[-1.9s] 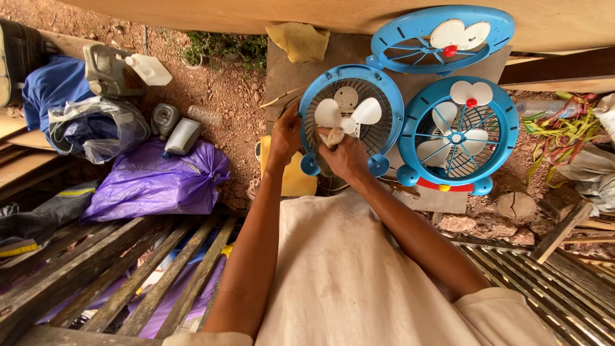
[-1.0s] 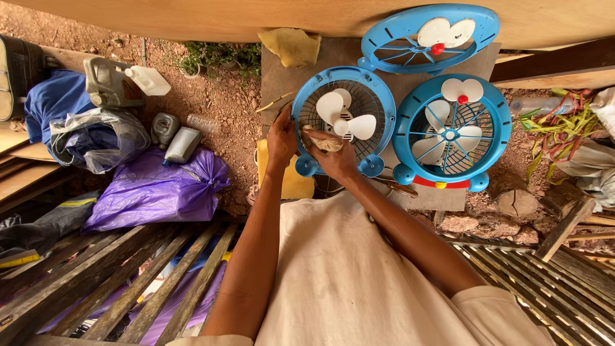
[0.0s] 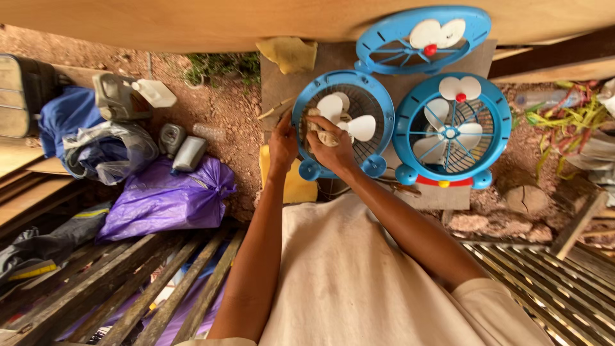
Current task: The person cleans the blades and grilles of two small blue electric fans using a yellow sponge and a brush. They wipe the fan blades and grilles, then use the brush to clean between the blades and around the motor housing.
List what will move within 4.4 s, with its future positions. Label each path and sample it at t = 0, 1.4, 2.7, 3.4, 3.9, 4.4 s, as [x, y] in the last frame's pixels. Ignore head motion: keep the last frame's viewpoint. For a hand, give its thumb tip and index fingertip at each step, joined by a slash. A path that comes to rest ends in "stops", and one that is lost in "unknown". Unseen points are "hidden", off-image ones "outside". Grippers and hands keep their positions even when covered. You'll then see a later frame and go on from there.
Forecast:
wooden-handled brush: [321, 129] [326, 139] [323, 148] [319, 150] [317, 149] [318, 132]
right hand: [311, 133]/[308, 119] [317, 145]/[314, 136] [317, 154]/[316, 146] [311, 156]/[310, 150] [309, 157]/[308, 151] [304, 133]/[306, 128]

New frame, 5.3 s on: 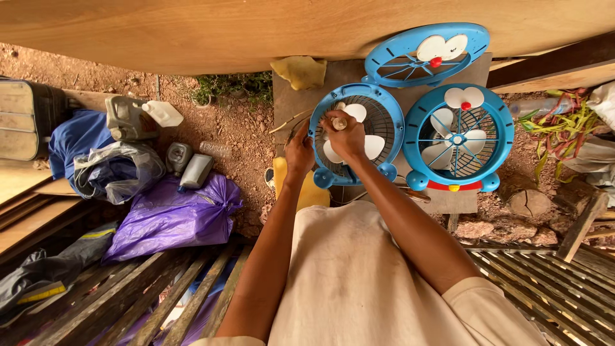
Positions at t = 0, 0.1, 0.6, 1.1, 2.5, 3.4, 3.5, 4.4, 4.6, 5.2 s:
wooden-handled brush: [337, 119] [337, 118] [336, 122] [340, 120] [329, 142] [352, 140] [358, 129] [325, 134] [332, 134] [349, 173]
left hand: [308, 138]/[307, 118] [308, 138]/[308, 117] [308, 139]/[307, 119] [307, 138]/[305, 118] [302, 139]/[310, 117] [307, 134]/[303, 117] [307, 143]/[303, 129] [310, 159]/[303, 141] [311, 158]/[305, 139] [312, 161]/[305, 145]
right hand: [324, 115]/[328, 113] [324, 116]/[327, 113] [322, 121]/[324, 117] [334, 116]/[332, 111] [326, 147]/[323, 145] [346, 151]/[344, 145] [353, 140]/[353, 134] [319, 134]/[322, 130] [326, 132]/[326, 130] [354, 183]/[347, 178]

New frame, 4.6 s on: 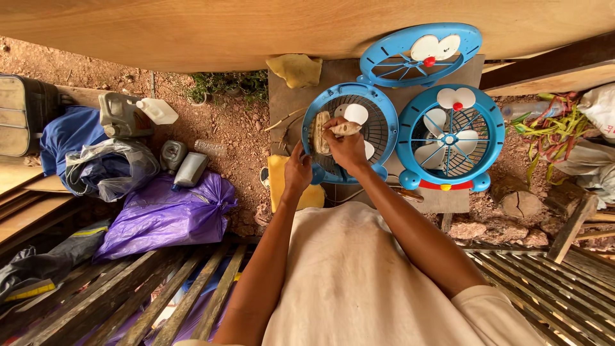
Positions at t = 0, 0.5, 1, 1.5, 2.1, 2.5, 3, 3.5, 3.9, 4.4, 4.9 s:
wooden-handled brush: [331, 132] [347, 171] [332, 152] [332, 151] [332, 148] [334, 144] [340, 161] [337, 162] [339, 157] [335, 156] [338, 148]
left hand: [308, 156]/[303, 137] [310, 160]/[303, 143] [316, 163]/[303, 141] [315, 163]/[303, 140] [314, 164]/[303, 140] [309, 165]/[303, 142] [310, 164]/[303, 140] [312, 163]/[302, 139] [310, 164]/[303, 142] [308, 164]/[302, 141] [305, 168]/[305, 141]
right hand: [324, 130]/[325, 128] [351, 182]/[345, 176] [328, 163]/[326, 160] [327, 156]/[327, 152] [328, 152]/[328, 148] [329, 147]/[329, 143] [339, 174]/[337, 170] [338, 169]/[337, 165] [335, 166]/[336, 163] [330, 165]/[330, 162] [332, 151]/[334, 148]

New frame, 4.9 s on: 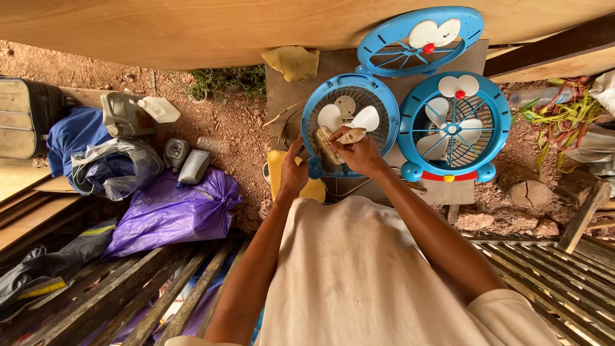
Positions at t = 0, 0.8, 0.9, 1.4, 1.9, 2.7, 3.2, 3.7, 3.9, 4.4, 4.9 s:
wooden-handled brush: [335, 142] [378, 104] [390, 112] [388, 110] [367, 110] [383, 111] [404, 112] [396, 127] [400, 130] [392, 148] [379, 137]
left hand: [304, 164]/[303, 137] [310, 159]/[304, 134] [316, 156]/[296, 131] [338, 151]/[350, 131] [342, 153]/[352, 129] [348, 161]/[350, 132] stops
right hand: [329, 145]/[331, 143] [371, 112]/[371, 107] [386, 114]/[385, 110] [380, 117]/[381, 114] [362, 117]/[360, 113] [376, 120]/[377, 116] [397, 119]/[397, 115] [388, 126]/[392, 124] [393, 131]/[396, 129] [387, 141]/[392, 140] [376, 139]/[377, 132]

